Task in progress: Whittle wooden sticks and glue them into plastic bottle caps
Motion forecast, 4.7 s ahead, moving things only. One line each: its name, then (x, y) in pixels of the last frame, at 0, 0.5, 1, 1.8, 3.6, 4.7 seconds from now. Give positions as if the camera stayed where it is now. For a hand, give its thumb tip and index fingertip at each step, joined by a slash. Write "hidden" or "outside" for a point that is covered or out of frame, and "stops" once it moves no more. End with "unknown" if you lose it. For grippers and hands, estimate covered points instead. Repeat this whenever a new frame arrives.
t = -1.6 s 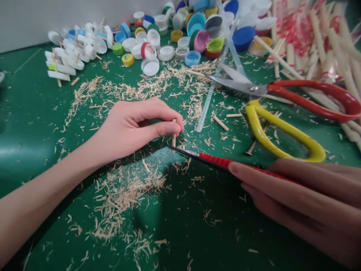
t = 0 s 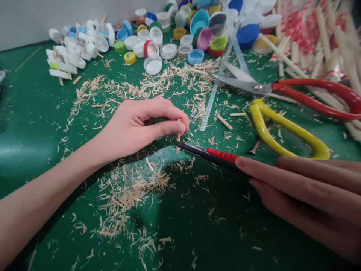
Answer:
red and black utility knife: (231, 161) (229, 164) (236, 168) (229, 161) (226, 166) (227, 162)
right hand: (260, 181)/(243, 158) (260, 187)/(236, 162) (272, 191)/(243, 163) (259, 183)/(238, 160) (268, 190)/(237, 163) (259, 186)/(240, 159)

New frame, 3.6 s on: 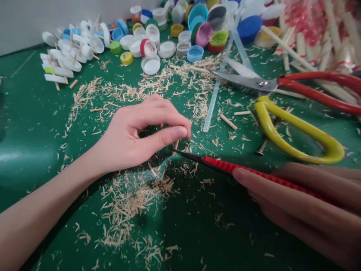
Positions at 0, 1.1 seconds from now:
right hand: (278, 194)/(246, 168) (268, 190)/(249, 164)

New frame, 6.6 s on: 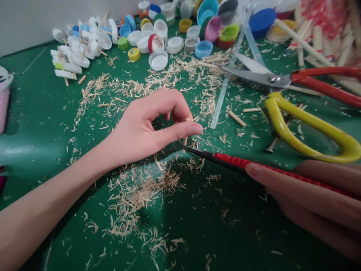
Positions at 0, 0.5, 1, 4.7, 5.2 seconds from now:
left hand: (203, 127)/(186, 130) (204, 127)/(186, 131) (203, 127)/(186, 132) (198, 121)/(197, 131) (196, 119)/(197, 131)

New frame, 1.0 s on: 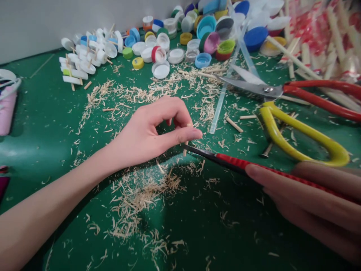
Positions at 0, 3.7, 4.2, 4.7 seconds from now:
left hand: (202, 133)/(186, 137) (197, 128)/(196, 137) (195, 127)/(196, 136) (194, 126)/(194, 135)

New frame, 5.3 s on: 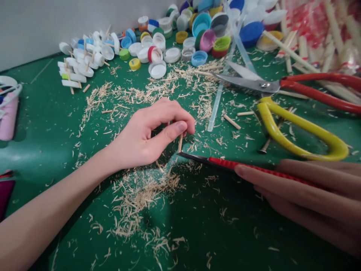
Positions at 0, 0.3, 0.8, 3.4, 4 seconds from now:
left hand: (189, 124)/(193, 135) (187, 125)/(194, 137) (186, 124)/(195, 137) (189, 125)/(187, 143) (189, 125)/(189, 141)

